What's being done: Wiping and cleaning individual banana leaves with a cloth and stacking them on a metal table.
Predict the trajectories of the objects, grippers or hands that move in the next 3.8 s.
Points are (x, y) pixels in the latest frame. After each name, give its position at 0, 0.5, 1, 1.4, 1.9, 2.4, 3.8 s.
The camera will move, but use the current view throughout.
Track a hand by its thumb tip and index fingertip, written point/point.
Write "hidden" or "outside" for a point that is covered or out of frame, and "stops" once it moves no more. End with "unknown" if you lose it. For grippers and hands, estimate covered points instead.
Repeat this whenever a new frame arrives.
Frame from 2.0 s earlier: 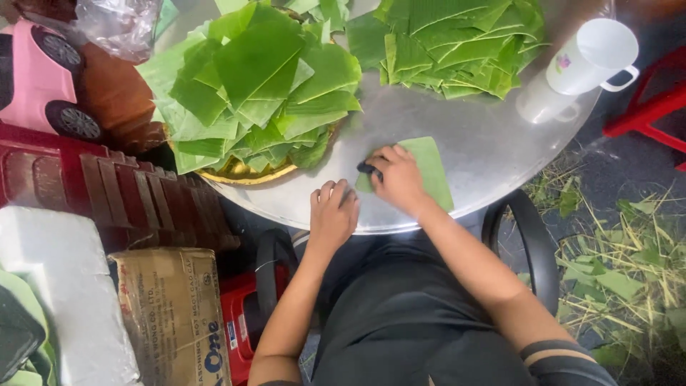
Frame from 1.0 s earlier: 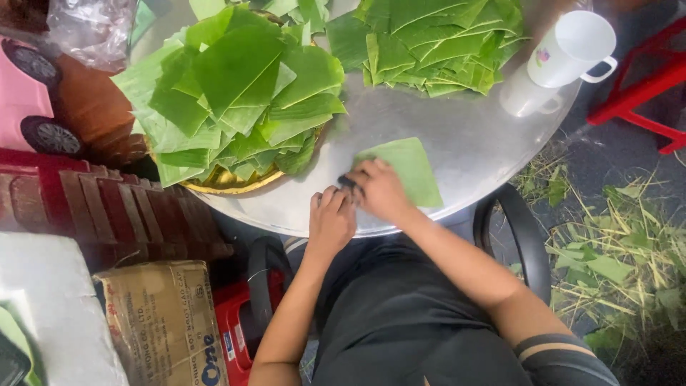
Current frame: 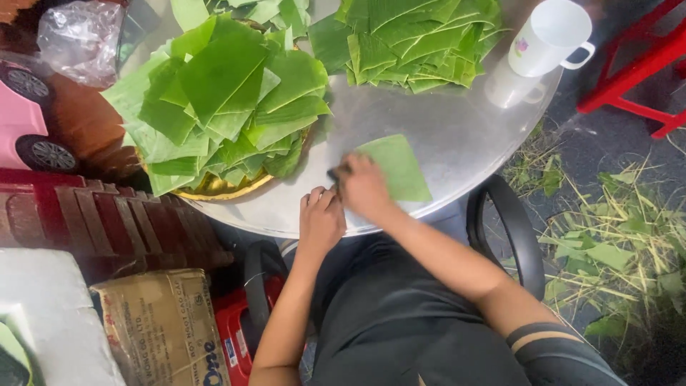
dark cloth: (337, 175) (352, 162) (387, 178) (471, 158) (448, 171) hidden (499, 183)
pale tapered banana leaf piece: (391, 168) (394, 170) (375, 167) (388, 170) (373, 153) (210, 119) (222, 93)
left hand: (340, 204)/(340, 197) (339, 203)/(340, 196) (344, 200)/(342, 194) (358, 165)/(348, 145) (331, 146)/(336, 140) (154, 108)/(161, 124) (364, 69)/(366, 75)
right hand: (347, 181)/(341, 170) (357, 170)/(354, 163) (394, 189)/(389, 175) (475, 164)/(474, 149) (451, 168)/(447, 158) (248, 303)/(241, 297) (520, 168)/(508, 159)

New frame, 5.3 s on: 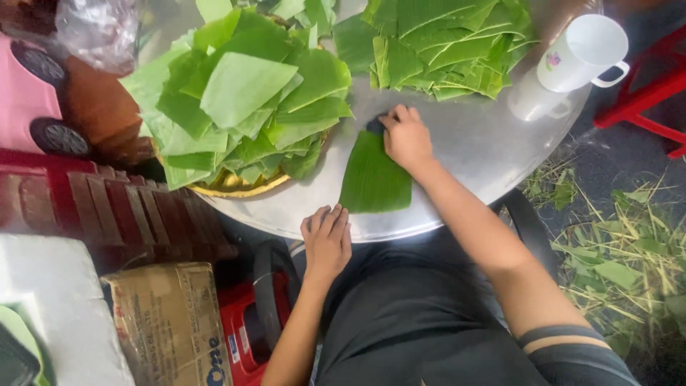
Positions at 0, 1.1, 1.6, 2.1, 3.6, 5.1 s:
dark cloth: (377, 125) (589, 238) (565, 210) (358, 175) hidden (414, 127)
squarish banana leaf piece: (375, 176) (389, 187) (410, 162) (403, 167) (396, 179) (389, 179)
left hand: (348, 223)/(347, 210) (389, 143)/(399, 150) (367, 194)/(376, 195) (359, 205)/(346, 177) (368, 227)/(349, 176) (373, 217)/(337, 167)
right hand: (382, 137)/(380, 132) (603, 223)/(609, 217) (573, 204)/(577, 196) (364, 179)/(354, 170) (375, 241)/(379, 236) (403, 137)/(413, 132)

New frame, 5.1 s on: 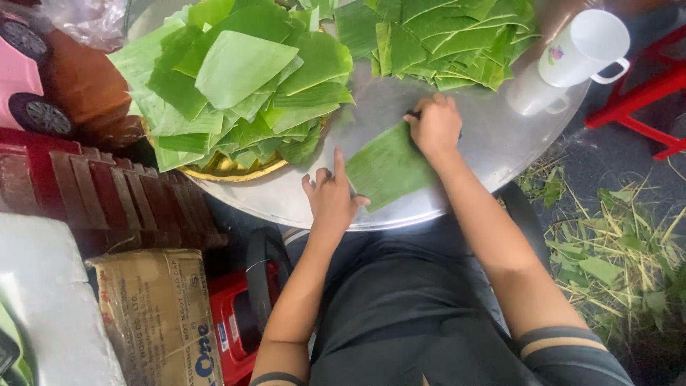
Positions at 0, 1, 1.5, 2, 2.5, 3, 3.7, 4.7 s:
dark cloth: (414, 115) (411, 140) (416, 161) (368, 181) (429, 175) (498, 168) (503, 165) (504, 164)
squarish banana leaf piece: (388, 166) (385, 168) (387, 165) (399, 161) (388, 172) (394, 165) (218, 57) (219, 61)
left hand: (371, 204)/(336, 152) (372, 205)/(341, 154) (368, 206)/(350, 169) (367, 210)/(341, 157) (372, 212)/(344, 157) (358, 168)/(352, 161) (297, 59)/(279, 48) (368, 176)/(372, 170)
right hand: (402, 124)/(413, 119) (397, 151)/(406, 146) (406, 163)/(417, 159) (369, 179)/(369, 178) (377, 155)/(380, 157) (495, 146)/(501, 142) (505, 149)/(510, 146) (501, 150)/(504, 146)

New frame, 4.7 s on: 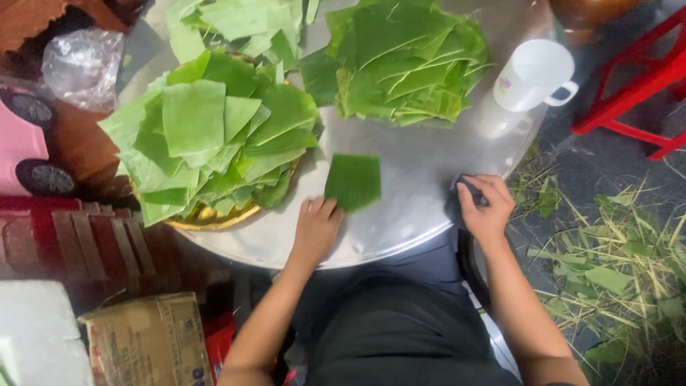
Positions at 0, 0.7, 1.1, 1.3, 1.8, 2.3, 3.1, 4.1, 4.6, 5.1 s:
dark cloth: (463, 196) (347, 170) (368, 175) (446, 183) (456, 201) (384, 213) (388, 211) (343, 206) (343, 222) (405, 214)
small dark banana leaf piece: (354, 180) (332, 209) (337, 210) (345, 208) (350, 210) (352, 208) (353, 212) (348, 211) (358, 206) (357, 216)
left hand: (338, 215)/(341, 209) (329, 253)/(321, 241) (328, 248)/(325, 244) (334, 213)/(335, 192) (335, 189)/(332, 186) (343, 247)/(343, 241) (372, 273)/(354, 242) (373, 291)/(362, 247) (373, 295)/(363, 252) (365, 277)/(355, 241)
right hand: (459, 183)/(461, 179) (351, 176)/(351, 170) (366, 186)/(367, 181) (437, 169)/(441, 162) (455, 181)/(457, 176) (379, 202)/(380, 197) (387, 216)/(389, 212) (347, 216)/(341, 207) (358, 239)/(339, 230) (414, 238)/(404, 225)

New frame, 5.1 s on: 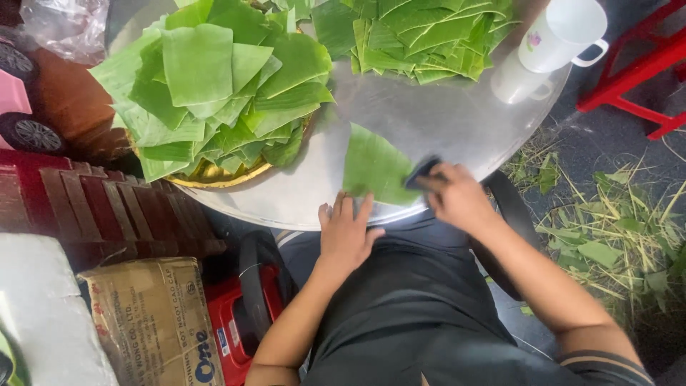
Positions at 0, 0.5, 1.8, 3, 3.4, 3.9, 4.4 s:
dark cloth: (422, 172) (346, 179) (328, 156) (440, 147) (442, 147) (445, 148) (374, 177)
small dark banana leaf piece: (376, 168) (373, 153) (352, 196) (201, 66) stops
long ribbed banana leaf piece: hidden hidden hidden hidden (375, 47) (388, 48) (359, 169)
left hand: (381, 232)/(372, 195) (412, 213)/(410, 202) (304, 185)/(307, 184) (295, 77)/(292, 74) (407, 58)/(410, 46) (404, 48)/(406, 52) (318, 217)/(324, 212)
right hand: (431, 196)/(421, 183) (360, 181)/(348, 176) (337, 163)/(331, 153) (440, 151)/(438, 138) (444, 152)/(441, 140) (445, 152)/(440, 140) (375, 180)/(367, 171)

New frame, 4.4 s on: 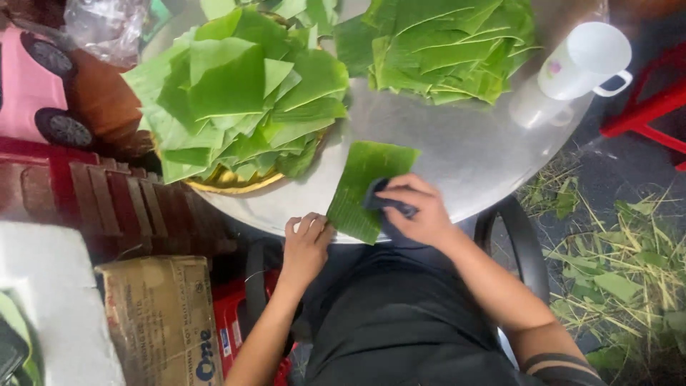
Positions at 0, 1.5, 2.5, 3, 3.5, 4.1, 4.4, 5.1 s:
dark cloth: (384, 199) (353, 203) (505, 187) (389, 178) (403, 145) (413, 144) (343, 187) (412, 195)
long ribbed banana leaf piece: (370, 188) (368, 185) (382, 211) (368, 195) (376, 196) (378, 194) (387, 191) (378, 194)
left hand: (326, 232)/(333, 227) (351, 248)/(343, 233) (353, 226)/(355, 225) (341, 222)/(336, 215) (342, 225)/(338, 224) (340, 225)/(337, 223) (338, 225)/(335, 220) (336, 229)/(337, 225)
right hand: (385, 202)/(378, 193) (359, 214)/(354, 206) (509, 174)/(514, 167) (390, 190)/(387, 179) (400, 161)/(400, 152) (411, 157)/(407, 146) (351, 209)/(336, 201) (418, 212)/(407, 210)

